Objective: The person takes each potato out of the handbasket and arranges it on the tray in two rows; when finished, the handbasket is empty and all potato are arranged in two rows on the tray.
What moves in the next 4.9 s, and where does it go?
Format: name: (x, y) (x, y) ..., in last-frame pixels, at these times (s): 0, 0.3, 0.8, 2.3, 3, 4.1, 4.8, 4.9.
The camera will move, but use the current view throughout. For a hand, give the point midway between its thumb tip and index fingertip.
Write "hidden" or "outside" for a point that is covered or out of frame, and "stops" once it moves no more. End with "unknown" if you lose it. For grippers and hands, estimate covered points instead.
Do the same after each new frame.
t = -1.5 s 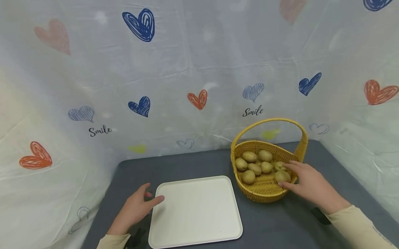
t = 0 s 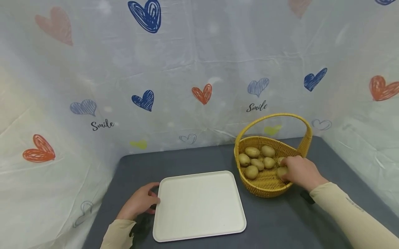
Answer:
yellow-brown potato: (284, 174) (281, 168) (259, 171) (170, 186) (168, 188) (164, 189) stops
right hand: (281, 172) (277, 167) (255, 170) (167, 186) (165, 187) stops

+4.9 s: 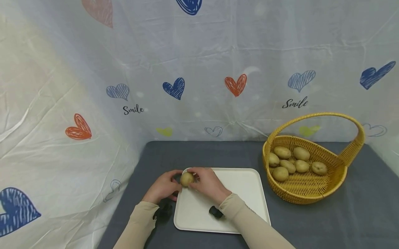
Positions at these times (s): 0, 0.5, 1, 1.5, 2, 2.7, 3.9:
yellow-brown potato: (282, 152) (282, 152) (282, 152) (282, 152) (283, 152) (282, 152) (282, 172)
right hand: (186, 178) (189, 179) (216, 178) (280, 164) (283, 148) (280, 151) (281, 171)

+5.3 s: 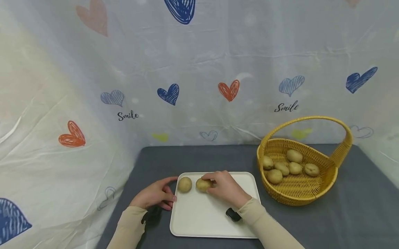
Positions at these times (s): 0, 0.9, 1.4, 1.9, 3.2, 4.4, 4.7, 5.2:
right hand: (204, 184) (202, 186) (202, 185) (201, 185) (234, 185) (289, 151) stops

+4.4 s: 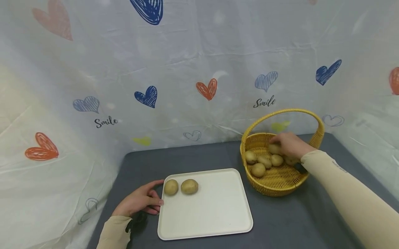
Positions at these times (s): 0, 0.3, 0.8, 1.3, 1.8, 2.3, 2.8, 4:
yellow-brown potato: (276, 149) (275, 149) (275, 149) (268, 150) (248, 169) (212, 179) (209, 181) (208, 183)
right hand: (270, 145) (270, 145) (269, 146) (267, 149) (248, 169) (211, 179) (208, 182) (205, 182)

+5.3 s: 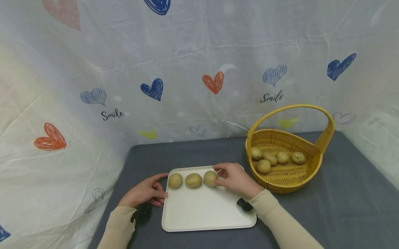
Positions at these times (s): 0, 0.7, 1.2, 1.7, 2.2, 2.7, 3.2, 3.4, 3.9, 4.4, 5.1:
yellow-brown potato: (256, 154) (256, 154) (256, 154) (256, 154) (256, 154) (256, 154) (256, 152) (256, 152) (255, 153) (260, 149) (240, 172)
right hand: (211, 176) (209, 177) (210, 177) (210, 177) (231, 179) (265, 152) (255, 150) (254, 151) (253, 152) (258, 149) (239, 173)

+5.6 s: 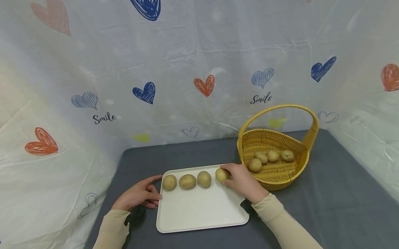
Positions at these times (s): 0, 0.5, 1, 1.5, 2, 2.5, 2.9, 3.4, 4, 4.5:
yellow-brown potato: (254, 165) (254, 165) (254, 165) (254, 165) (254, 165) (254, 165) (255, 165) (254, 165) (257, 158) (233, 175)
right hand: (221, 175) (221, 177) (221, 177) (221, 174) (234, 170) (252, 158) (251, 164) (250, 166) (252, 159) (228, 175)

